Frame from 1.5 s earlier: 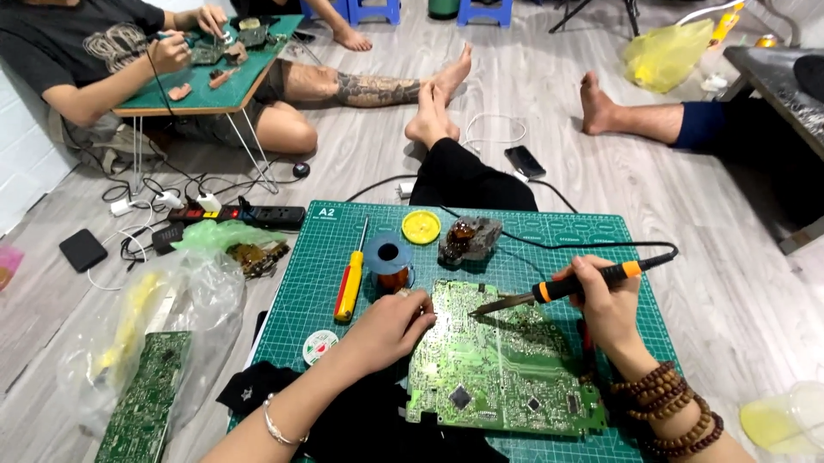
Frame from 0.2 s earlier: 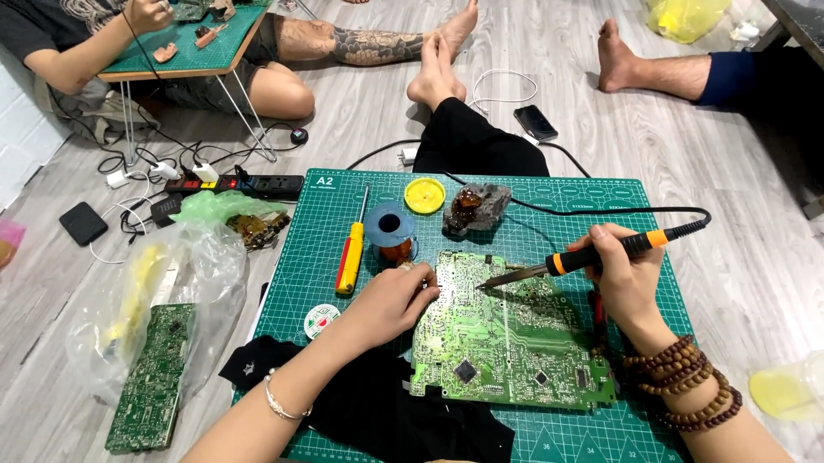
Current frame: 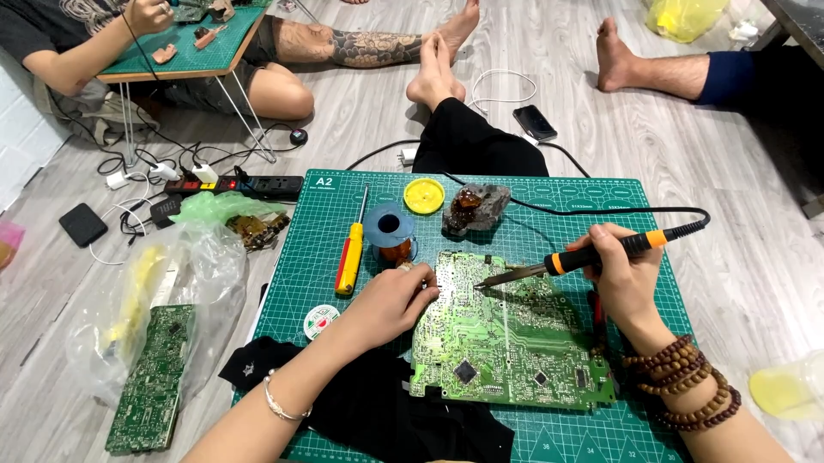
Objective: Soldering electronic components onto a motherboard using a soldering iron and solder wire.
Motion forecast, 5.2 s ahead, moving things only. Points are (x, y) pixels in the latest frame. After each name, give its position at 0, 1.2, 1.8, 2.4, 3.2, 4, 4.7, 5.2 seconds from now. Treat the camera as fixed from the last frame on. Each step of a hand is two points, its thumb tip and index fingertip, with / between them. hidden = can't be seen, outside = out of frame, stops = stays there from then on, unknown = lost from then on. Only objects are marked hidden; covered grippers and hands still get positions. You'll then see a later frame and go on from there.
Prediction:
black and orange soldering iron: (578, 258) (581, 258) (578, 256) (572, 257) (578, 257) (584, 235) outside (692, 188)
right hand: (596, 225)/(572, 249) (602, 231)/(582, 249) (597, 229)/(580, 247) (592, 228)/(572, 248) (595, 226)/(574, 249) (611, 217)/(582, 219) outside (709, 193)/(702, 155)

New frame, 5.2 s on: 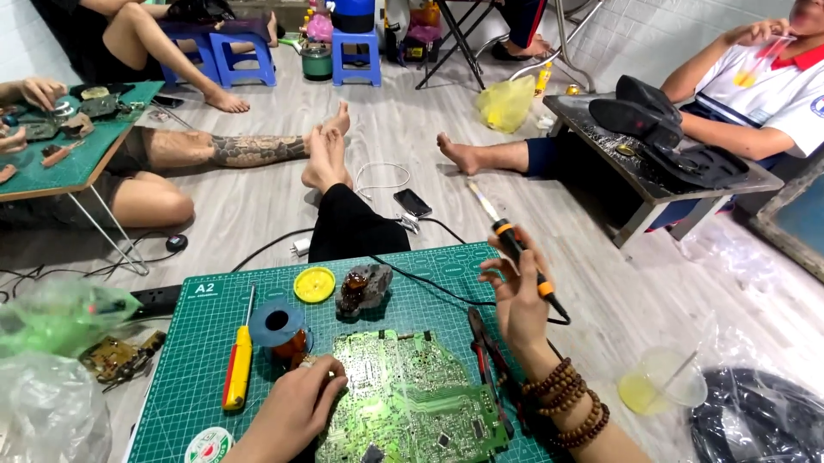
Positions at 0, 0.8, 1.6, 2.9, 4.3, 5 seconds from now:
black and orange soldering iron: (515, 250) (462, 277) (449, 282) (366, 340) (509, 238) (480, 258)
left hand: (341, 382)/(339, 383) (346, 385)/(344, 386) (328, 369)/(329, 348) (338, 369)/(345, 364) (339, 378)/(340, 376) (337, 373)/(336, 371)
right hand: (525, 253)/(516, 225) (476, 280)/(457, 261) (459, 294)/(444, 271) (360, 374)/(348, 370) (512, 254)/(515, 220) (481, 269)/(479, 236)

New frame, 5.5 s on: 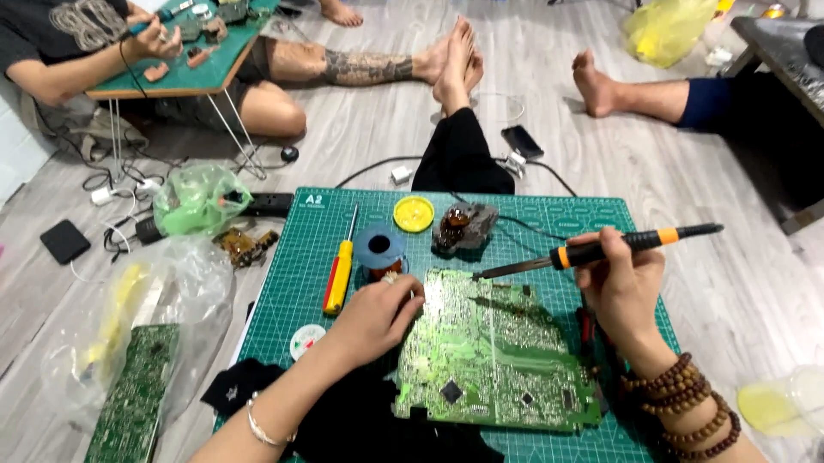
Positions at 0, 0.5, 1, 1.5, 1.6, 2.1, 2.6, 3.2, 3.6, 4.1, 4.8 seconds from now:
black and orange soldering iron: (586, 253) (572, 273) (557, 277) (548, 280) stops
left hand: (418, 301)/(419, 300) (418, 299)/(417, 302) (425, 310)/(423, 311) (434, 319)/(431, 321) (437, 320)/(432, 321) (437, 320)/(434, 324) (429, 323)/(432, 315) (424, 309)/(436, 299) (423, 306)/(427, 304) (422, 302)/(425, 304) (426, 309)/(425, 311)
right hand: (617, 226)/(578, 239) (585, 239)/(561, 262) (570, 243)/(548, 266) (557, 251)/(540, 271) (556, 254)/(539, 274) (555, 255)/(538, 277) (561, 257)/(544, 276) stops

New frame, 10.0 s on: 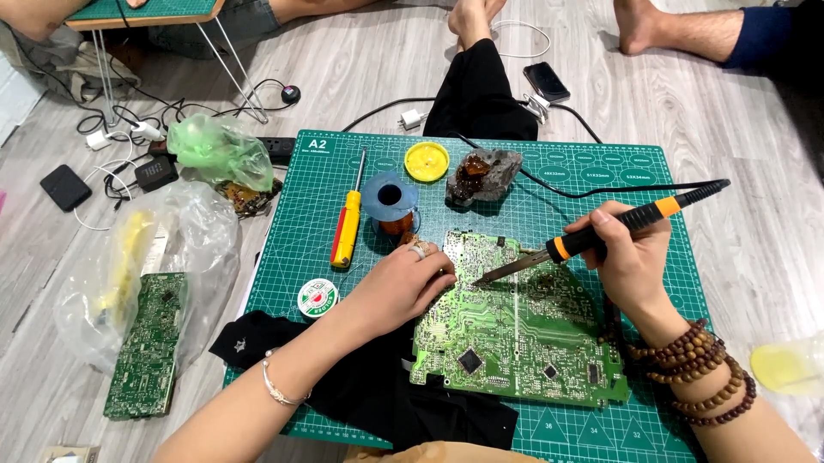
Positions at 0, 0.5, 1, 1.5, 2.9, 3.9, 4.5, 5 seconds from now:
black and orange soldering iron: (579, 240) (582, 241) (582, 241) (586, 237) (588, 237) (677, 172) outside (744, 150)
right hand: (602, 210)/(574, 231) (605, 210)/(577, 232) (605, 208)/(577, 231) (605, 209)/(587, 228) (608, 208)/(588, 225) (704, 170)/(680, 147) (779, 160)/outside (758, 172)/(779, 118)

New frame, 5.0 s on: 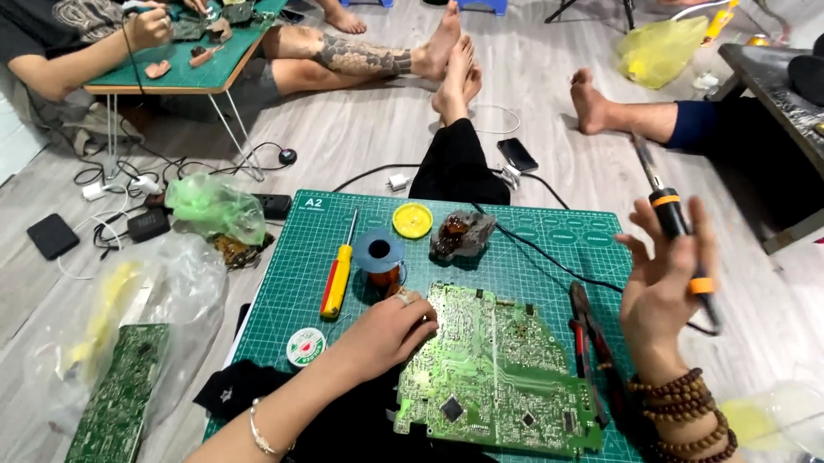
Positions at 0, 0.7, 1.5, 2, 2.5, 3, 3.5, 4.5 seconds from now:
black and orange soldering iron: (672, 221) (615, 245) (567, 277) (548, 291) (536, 299) (528, 301) stops
left hand: (432, 327)/(429, 322) (426, 320)/(428, 315) (426, 326)/(419, 309) (411, 304)/(408, 313) (414, 316)/(405, 321) (415, 316)/(409, 317) stops
right hand: (684, 239)/(696, 197) (678, 257)/(636, 202) (577, 261)/(549, 267) (550, 276)/(528, 283) (539, 285)/(516, 289) (532, 291)/(512, 293) stops

